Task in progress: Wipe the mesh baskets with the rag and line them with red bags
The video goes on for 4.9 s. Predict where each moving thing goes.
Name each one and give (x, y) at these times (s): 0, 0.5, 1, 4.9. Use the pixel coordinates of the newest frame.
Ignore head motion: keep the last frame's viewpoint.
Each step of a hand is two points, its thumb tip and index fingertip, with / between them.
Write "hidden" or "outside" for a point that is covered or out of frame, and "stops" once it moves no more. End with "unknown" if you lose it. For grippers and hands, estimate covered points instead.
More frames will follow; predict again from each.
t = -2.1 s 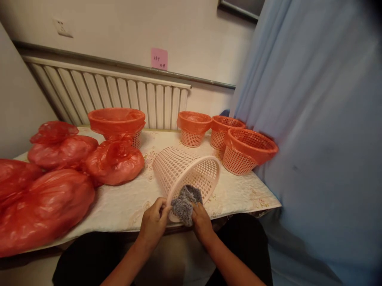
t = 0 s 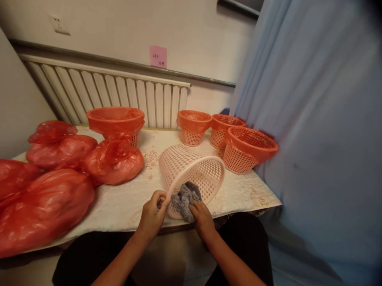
pale pink mesh basket: (190, 178) (192, 178) (193, 179) (171, 171)
left hand: (169, 199)/(167, 202) (169, 203)/(168, 207) (171, 211)/(170, 215) (145, 181)/(150, 173)
right hand: (196, 213)/(187, 206) (189, 217)/(180, 209) (186, 223)/(177, 209) unknown

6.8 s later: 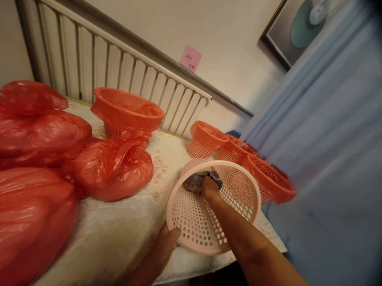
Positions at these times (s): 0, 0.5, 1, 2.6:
gray rag: (202, 180) (199, 189) (187, 186) (190, 182)
left hand: (183, 228)/(186, 216) (181, 231)/(184, 210) (175, 229)/(181, 210) (174, 234)/(182, 215)
right hand: (198, 194)/(203, 187) (192, 187)/(195, 186) (186, 174)/(185, 175) (187, 183)/(182, 175)

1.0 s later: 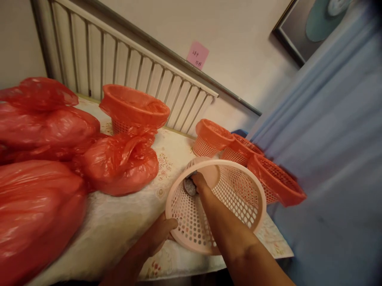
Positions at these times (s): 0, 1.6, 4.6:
right hand: (190, 171)/(189, 173) (192, 180)/(187, 172) unknown

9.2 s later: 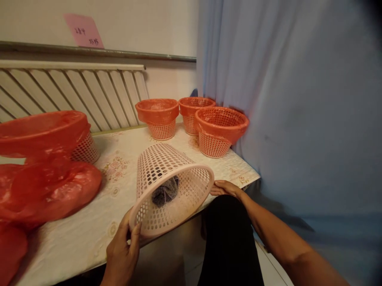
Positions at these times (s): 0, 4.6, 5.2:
pale pink mesh basket: (169, 188) (147, 199) (141, 209)
left hand: (137, 225)/(133, 209) (122, 245)/(111, 224) (109, 216)/(112, 187)

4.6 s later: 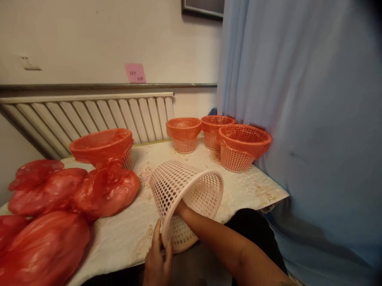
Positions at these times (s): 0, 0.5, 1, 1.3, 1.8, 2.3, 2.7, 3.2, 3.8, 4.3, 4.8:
pale pink mesh basket: (184, 202) (190, 206) (190, 204) (188, 204) (186, 205) (188, 209) (184, 208) (183, 209) (172, 208) (168, 213) (168, 214)
gray rag: hidden hidden hidden hidden (189, 232) (169, 206) (180, 202) (213, 193) (190, 185) (180, 191) (204, 207)
left hand: (167, 239)/(158, 220) (167, 209)/(170, 186) (177, 214)/(182, 192) (173, 219)/(178, 198) (167, 226)/(171, 205) (168, 226)/(172, 207) (169, 231)/(173, 213) (164, 239)/(167, 219) (148, 233)/(140, 215) (151, 223)/(155, 201) (140, 238)/(136, 217)

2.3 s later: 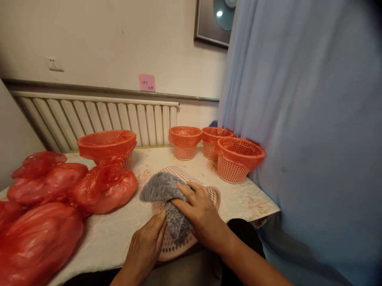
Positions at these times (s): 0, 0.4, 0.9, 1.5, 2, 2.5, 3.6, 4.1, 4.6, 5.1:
pale pink mesh basket: (184, 210) (181, 209) (179, 210) (169, 208) (165, 212) (165, 213) (165, 210) (158, 210) (160, 208) (161, 207)
gray rag: (169, 202) (178, 201) (208, 199) (188, 187) (178, 192) (198, 213) (192, 194) (183, 190) (173, 186) (195, 205)
left hand: (165, 224)/(170, 206) (164, 229)/(170, 212) (159, 236)/(164, 217) (144, 229)/(139, 210) (148, 220)/(154, 199) (136, 233)/(135, 213) (141, 224)/(144, 204) (127, 233)/(122, 216) (141, 213)/(149, 193) (135, 219)/(140, 201)
right hand: (186, 210)/(174, 201) (188, 201)/(181, 193) (215, 199)/(217, 190) (192, 189)/(189, 183) (186, 190)/(180, 184) (205, 205)/(200, 201) (199, 192)/(198, 184) unknown

